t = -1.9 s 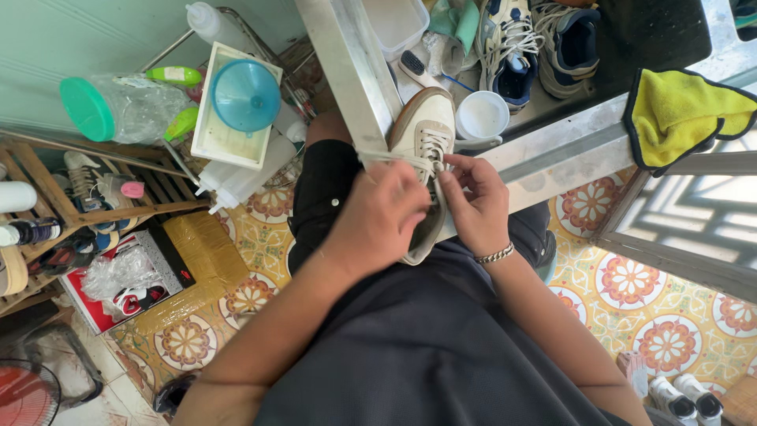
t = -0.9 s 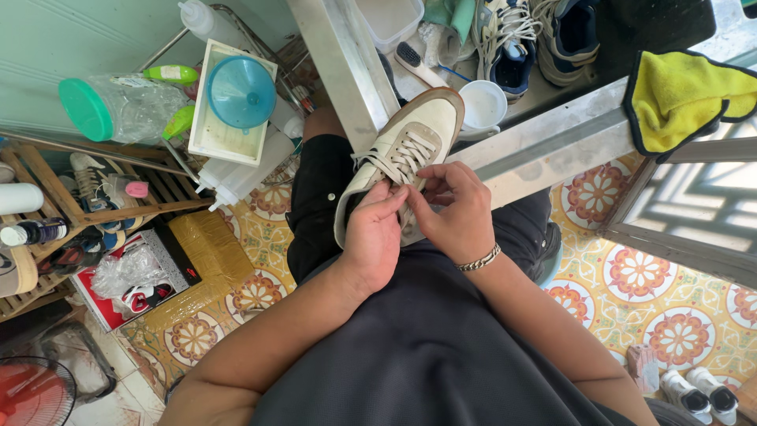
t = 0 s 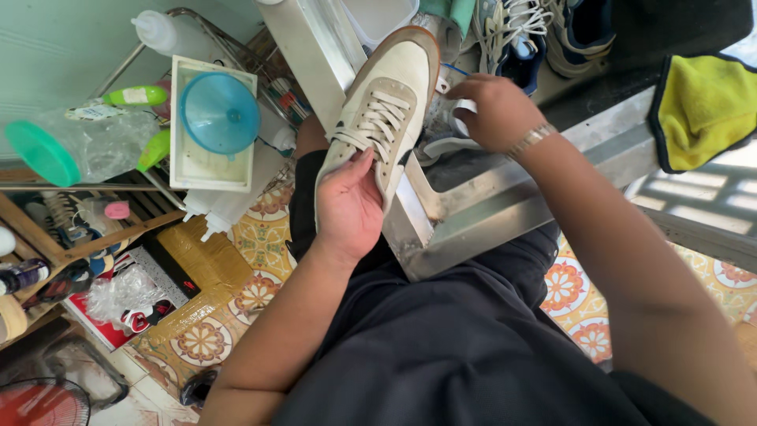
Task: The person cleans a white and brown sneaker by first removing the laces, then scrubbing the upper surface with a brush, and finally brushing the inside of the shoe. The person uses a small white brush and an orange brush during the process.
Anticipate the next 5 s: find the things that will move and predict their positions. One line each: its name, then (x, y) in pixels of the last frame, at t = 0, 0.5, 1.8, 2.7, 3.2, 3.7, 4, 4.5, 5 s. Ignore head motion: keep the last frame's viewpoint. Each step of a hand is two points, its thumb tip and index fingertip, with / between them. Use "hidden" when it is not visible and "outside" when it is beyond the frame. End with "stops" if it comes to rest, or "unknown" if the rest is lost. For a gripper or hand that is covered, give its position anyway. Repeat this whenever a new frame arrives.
white and brown sneaker: (378, 122) (376, 96) (375, 88) (379, 101) (377, 98) (377, 104) (386, 107) (405, 149) (401, 140)
white shoelace: (374, 125) (372, 109) (370, 99) (372, 110) (371, 109) (373, 114) (385, 117) (421, 159) (466, 160)
left hand: (364, 154)/(376, 127) (365, 135)/(372, 109) (363, 122)/(372, 96) (366, 129)/(372, 96) (363, 129)/(370, 97) (363, 128)/(372, 100) (339, 132)/(385, 103) (389, 165)/(430, 148) (369, 140)/(406, 116)
right hand: (459, 115)/(453, 99) (389, 80)/(380, 77) (374, 107)/(378, 101) (495, 125)/(488, 121) (487, 132)/(487, 126) (479, 91)/(472, 88) (441, 140)/(442, 121) (430, 182)/(432, 187) (558, 156)/(570, 185)

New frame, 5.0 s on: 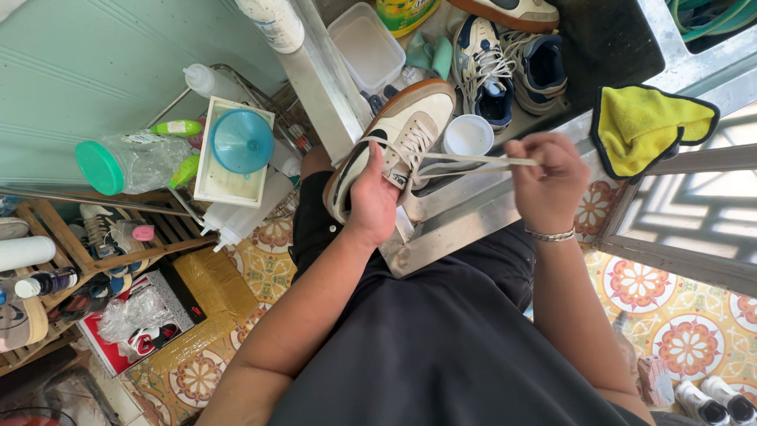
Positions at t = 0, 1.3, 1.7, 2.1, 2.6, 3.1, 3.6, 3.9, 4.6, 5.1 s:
white and brown sneaker: (393, 144) (412, 149) (409, 147) (402, 149) (402, 142) (402, 143) (395, 125) (393, 119) (406, 126) (419, 151)
white shoelace: (447, 159) (435, 168) (434, 159) (439, 169) (433, 161) (420, 155) (420, 147) (445, 154) (439, 159) (446, 159)
left hand: (366, 142)/(398, 128) (412, 174)/(421, 156) (427, 194)/(429, 160) (414, 182)/(424, 170) (405, 161)/(412, 153) (407, 164)/(419, 160) (388, 143)/(399, 135) (380, 139)/(389, 124) (391, 155)/(402, 140) (411, 183)/(423, 172)
right hand: (522, 152)/(534, 174) (441, 197)/(449, 198) (520, 156)/(494, 176) (607, 162)/(570, 160) (465, 179)/(462, 168) (420, 173)/(426, 164) (443, 180)/(469, 191) (549, 164)/(562, 187) (489, 184)/(493, 163) (434, 170)/(445, 157)

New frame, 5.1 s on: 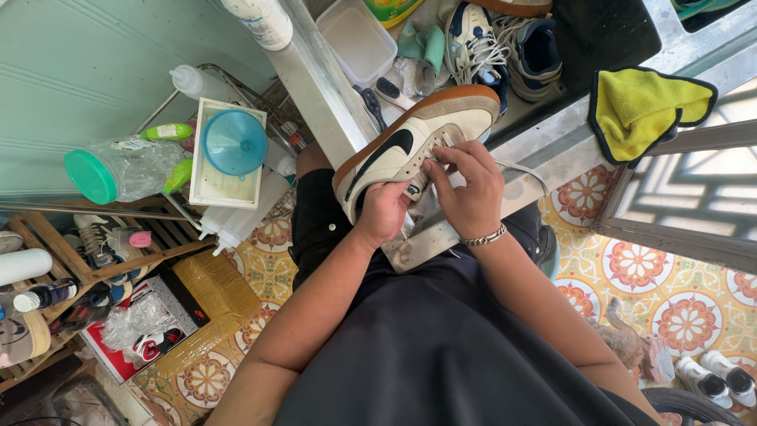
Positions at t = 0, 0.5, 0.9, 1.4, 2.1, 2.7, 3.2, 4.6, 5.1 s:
white and brown sneaker: (412, 144) (411, 155) (410, 159) (415, 162) (406, 144) (402, 150) (408, 152) (402, 150) (381, 127)
white shoelace: (439, 151) (442, 161) (439, 164) (444, 183) (444, 167) (477, 168) (441, 169) (427, 156) (427, 164)
left hand: (405, 177)/(417, 165) (414, 192)/(419, 184) (417, 178)/(430, 168) (415, 171)/(427, 164) (396, 142)/(417, 143) (423, 173)/(430, 164) (417, 173)/(423, 170) (408, 165)/(416, 153) (373, 143)/(381, 125)
right hand: (427, 163)/(437, 149) (433, 173)/(446, 168) (431, 176)/(441, 170) (433, 202)/(456, 199) (517, 201)/(513, 211) (615, 136)/(623, 115) (452, 185)/(456, 173) (423, 211)/(431, 216) (595, 171)/(592, 177)

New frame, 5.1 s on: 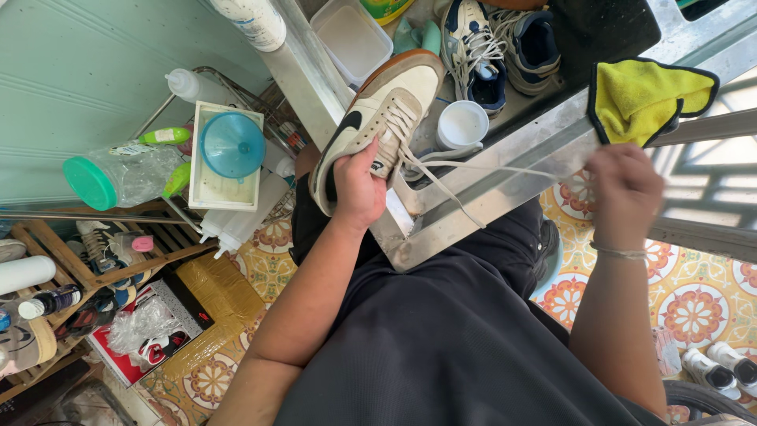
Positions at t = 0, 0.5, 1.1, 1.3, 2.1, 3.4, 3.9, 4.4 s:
white and brown sneaker: (378, 123) (411, 129) (403, 125) (396, 123) (425, 126) (438, 156) (432, 167) (427, 168)
white shoelace: (426, 160) (435, 135) (463, 147) (483, 145) (468, 143) (475, 168) (531, 149) (523, 147)
left hand: (371, 139)/(379, 121) (411, 163)/(419, 143) (398, 168)/(404, 149) (393, 167)/(401, 149) (429, 159)/(432, 139) (437, 152)/(451, 153) (432, 159)/(448, 164) (443, 185)/(445, 170)
right hand: (596, 162)/(592, 168) (432, 150)/(437, 143) (537, 155)/(543, 160) (578, 133)/(584, 154) (448, 136)/(455, 119) (534, 199)/(515, 148) (638, 111)/(648, 122) (591, 135)/(615, 107)

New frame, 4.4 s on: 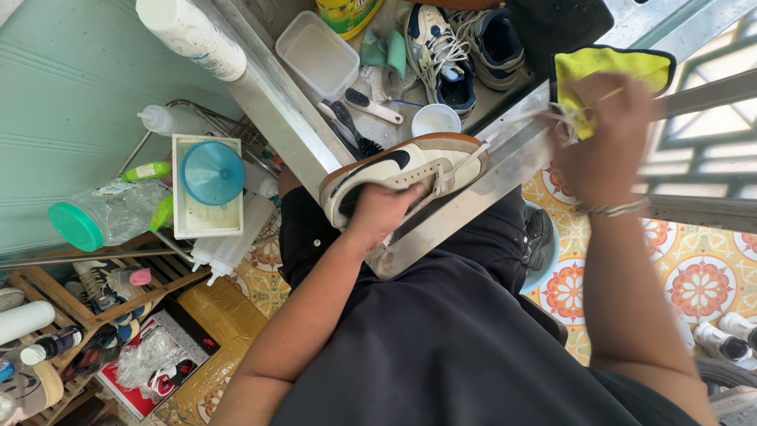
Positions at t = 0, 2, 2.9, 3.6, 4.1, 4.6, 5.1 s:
white and brown sneaker: (405, 173) (392, 152) (393, 157) (392, 113) (448, 139) (429, 172) (376, 164)
white shoelace: (491, 142) hidden (493, 185) (495, 179) (496, 174) (470, 207) (488, 226)
left hand: (422, 187)/(422, 172) (401, 166)/(402, 156) (393, 177)/(394, 165) (381, 108)/(381, 98) (418, 160)/(419, 135) (405, 201)/(411, 176) (373, 163)/(382, 147)

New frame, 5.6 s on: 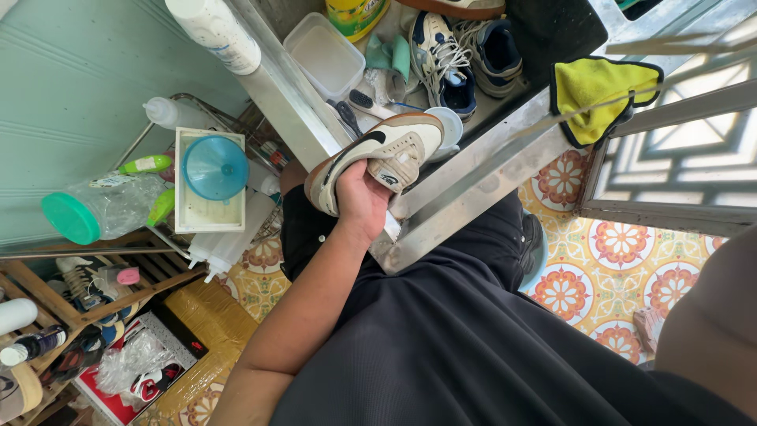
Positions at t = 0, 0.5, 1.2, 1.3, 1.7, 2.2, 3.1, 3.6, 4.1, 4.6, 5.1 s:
white and brown sneaker: (376, 156) (359, 150) (333, 145) (334, 147) (330, 143) (333, 141) (333, 138) (336, 142) (344, 149) (395, 189) (401, 191)
white shoelace: (603, 99) hidden hidden hidden (426, 130) (426, 130) hidden hidden hidden hidden hidden
small white and orange brush: (370, 105) (370, 105) (370, 105) (370, 105) (370, 105) (370, 105) (401, 91) (421, 104) (451, 122) (421, 163) (419, 179)
left hand: (363, 151)/(380, 138) (364, 157)/(358, 141) (302, 155)/(309, 138) (302, 155)/(309, 138) (299, 154)/(308, 139) (301, 153)/(314, 139) (264, 139)/(318, 123) (287, 138)/(327, 128) (337, 157)/(351, 142) (380, 180)/(407, 167) (379, 180)/(417, 169)

